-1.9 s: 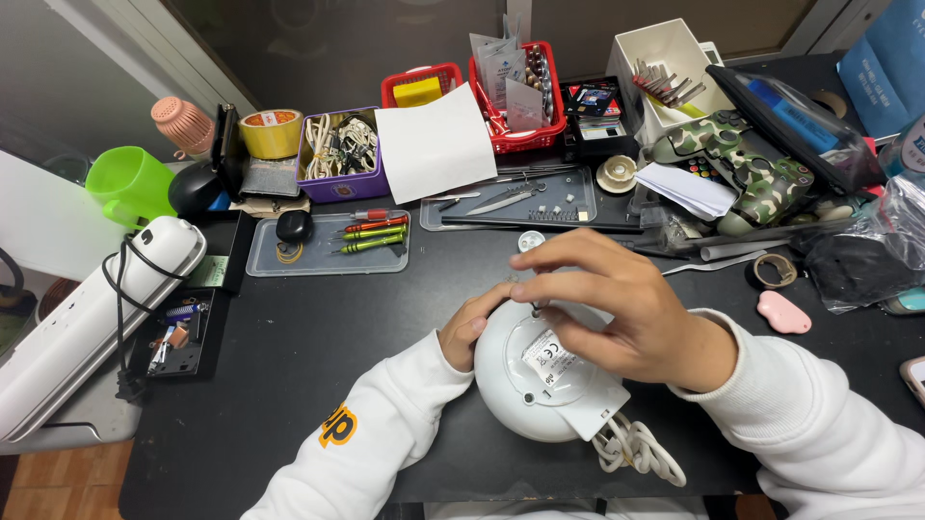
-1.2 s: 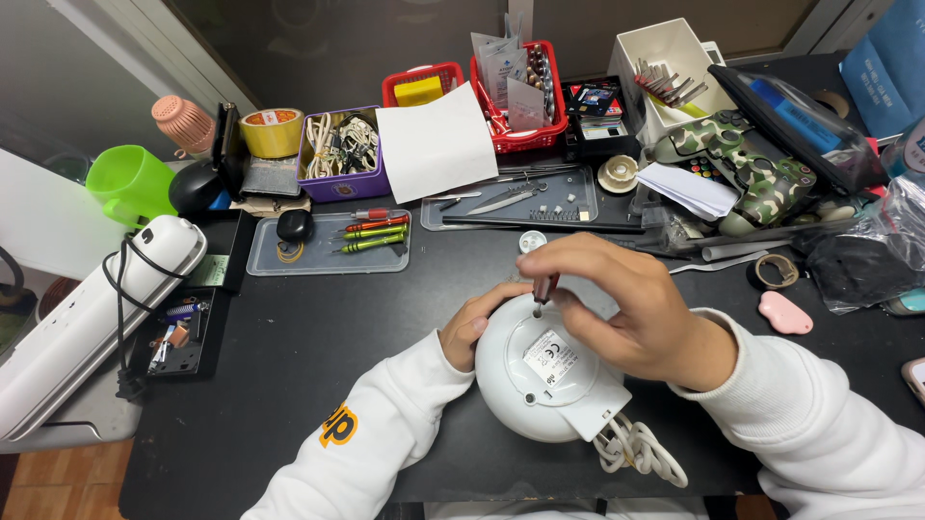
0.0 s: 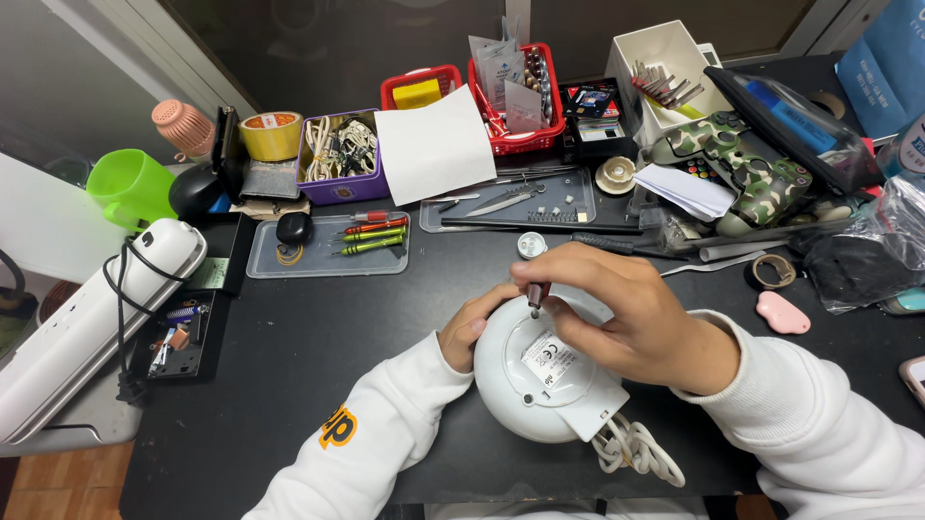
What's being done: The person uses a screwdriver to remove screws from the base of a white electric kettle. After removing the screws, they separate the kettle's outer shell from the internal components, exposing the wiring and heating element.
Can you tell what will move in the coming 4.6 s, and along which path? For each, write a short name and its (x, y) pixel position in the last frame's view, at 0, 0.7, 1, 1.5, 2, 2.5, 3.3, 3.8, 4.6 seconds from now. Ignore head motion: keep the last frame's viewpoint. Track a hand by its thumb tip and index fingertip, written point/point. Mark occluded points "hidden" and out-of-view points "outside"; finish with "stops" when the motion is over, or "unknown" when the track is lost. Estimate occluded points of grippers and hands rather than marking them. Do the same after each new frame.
right hand: (548, 298)/(516, 275) (536, 306)/(516, 298) (536, 304)/(516, 296) (542, 302)/(513, 295) (545, 301)/(515, 270) (542, 310)/(512, 282) (548, 290)/(518, 280) stops

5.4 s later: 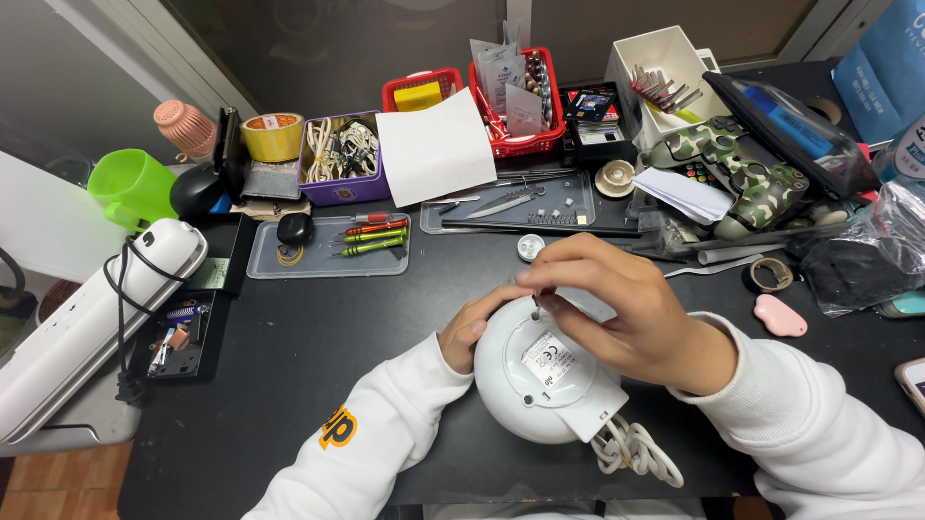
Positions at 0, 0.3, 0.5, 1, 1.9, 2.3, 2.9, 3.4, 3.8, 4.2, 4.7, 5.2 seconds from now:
red and black handled screwdriver: (541, 298) (543, 283) (532, 280) (551, 300) (540, 309) (540, 306) (541, 301) (541, 297) hidden hidden hidden (557, 292)
left hand: (484, 319)/(538, 284) (481, 318)/(534, 283) (485, 319)/(539, 286) (486, 317)/(532, 297) (486, 316)/(536, 300) (488, 316)/(536, 296) (489, 317)/(534, 300) (474, 338)/(537, 301) (476, 343)/(542, 301) (475, 390)/(523, 282) (495, 406)/(509, 288) (473, 410)/(542, 286)
right hand: (546, 293)/(520, 279) (561, 280)/(524, 259) (517, 287)/(503, 272) (558, 318)/(526, 302) (564, 306)/(499, 292) (543, 325)/(534, 321) (533, 336)/(525, 332) (563, 306)/(519, 296) (538, 310)/(499, 305) (531, 308)/(522, 305) (543, 304)/(500, 289) (562, 288)/(522, 284)

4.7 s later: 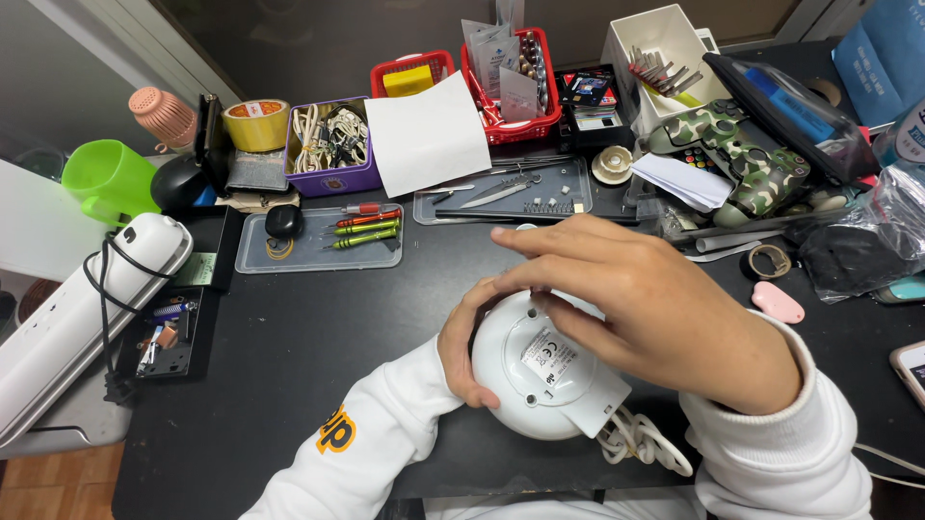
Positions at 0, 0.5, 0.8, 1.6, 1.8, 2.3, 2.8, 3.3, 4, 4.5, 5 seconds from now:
white round electric kettle with cord: (545, 367) (553, 361) (559, 353) (539, 314) (540, 313) (548, 320) (548, 314) (539, 299) stops
red and black handled screwdriver: hidden (558, 290) (561, 270) (569, 341) (586, 340) (638, 340) (632, 307) (572, 383) (597, 423) (613, 417) (627, 455)
left hand: (494, 403)/(506, 283) (472, 408)/(540, 280) (510, 411)/(529, 274) (524, 397)/(497, 265) (525, 395)/(496, 263) (527, 401)/(501, 274) (536, 395)/(499, 274) (532, 380)/(486, 261) (525, 379)/(483, 254) stops
right hand: (543, 302)/(499, 287) (563, 285)/(521, 281) (560, 286)/(523, 248) (561, 365)/(580, 336) (580, 360)/(610, 337) (623, 370)/(656, 333) (676, 354)/(663, 311) (607, 460)/(611, 425) (631, 463)/(638, 465) (679, 489)/(646, 461) (727, 476)/(664, 490)

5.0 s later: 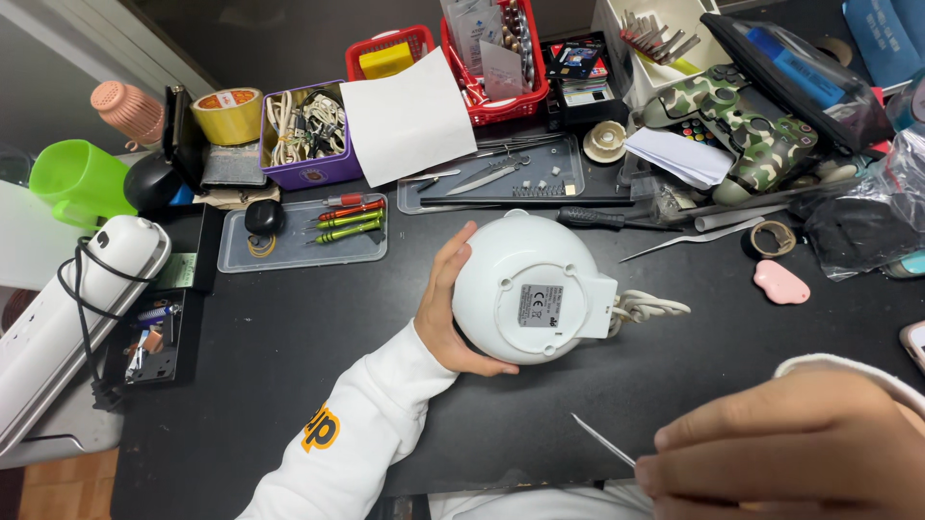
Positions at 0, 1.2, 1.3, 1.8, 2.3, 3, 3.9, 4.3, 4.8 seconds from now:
red and black handled screwdriver: (622, 455) (604, 342) (593, 328) (581, 315) (552, 317) (545, 355) (537, 336) (542, 347) (541, 344)
right hand: (726, 476)/(660, 491) (629, 363)/(654, 358) (624, 355)/(647, 352) (634, 348)/(639, 348) (595, 403)/(585, 379) (550, 379)/(574, 391) (530, 359)/(541, 364) (535, 366)/(540, 371) (558, 369)/(532, 368)

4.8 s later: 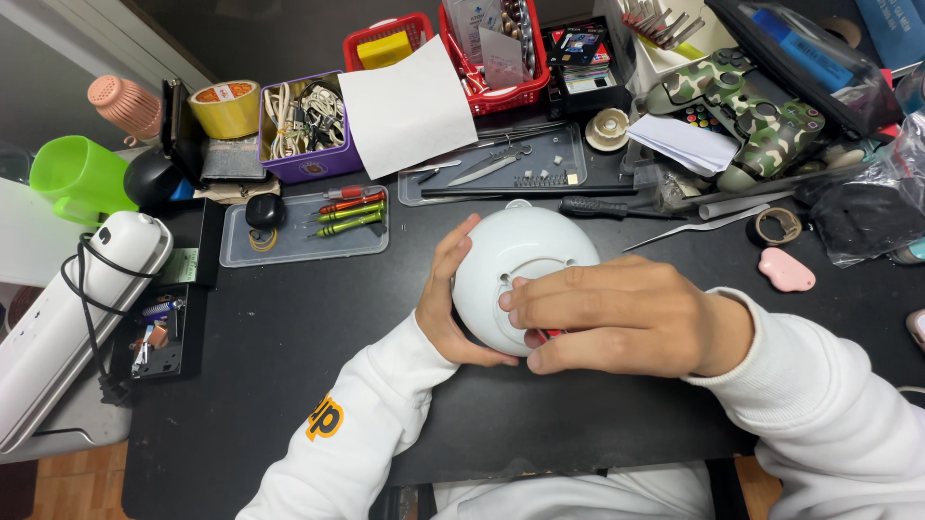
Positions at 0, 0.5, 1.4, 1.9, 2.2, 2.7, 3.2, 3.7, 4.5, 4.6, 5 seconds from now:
red and black handled screwdriver: (545, 334) (546, 330) (544, 314) (545, 330) (543, 322) (549, 328) (552, 333) (598, 331) (682, 292) (683, 292) (685, 282)
right hand: (562, 358)/(535, 357) (529, 360)/(543, 356) (535, 361)/(526, 343) (562, 367)/(533, 350) (551, 348)/(536, 356) (543, 371)/(537, 364) (565, 378)/(539, 358) (600, 362)/(602, 363) (698, 327)/(756, 348) (705, 355)/(739, 346) (680, 336)/(682, 309)

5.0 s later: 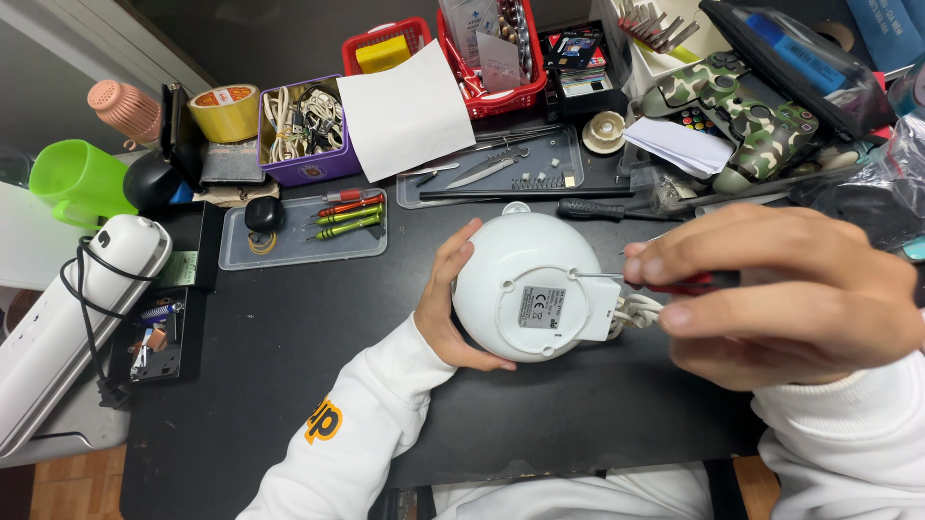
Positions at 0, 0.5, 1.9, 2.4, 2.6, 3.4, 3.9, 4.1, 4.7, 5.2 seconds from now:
white round electric kettle with cord: (526, 286) (522, 281) (518, 279) (523, 291) (529, 298) (533, 306) stops
red and black handled screwdriver: (679, 283) (618, 262) (580, 240) (585, 232) (589, 238) (580, 242) (581, 236) (577, 239) stops
left hand: (513, 369)/(469, 246) (512, 364)/(464, 238) (494, 354)/(460, 223) (485, 356)/(473, 226) (484, 362)/(483, 231) (486, 368)/(490, 235) stops
right hand: (675, 337)/(677, 310) (610, 304)/(608, 281) (585, 244)/(572, 237) (602, 228)/(572, 215) (599, 237)/(572, 219) (563, 258)/(558, 230) (584, 241)/(556, 219) (560, 255)/(548, 224) (562, 251)/(553, 210) (580, 248)/(549, 224)

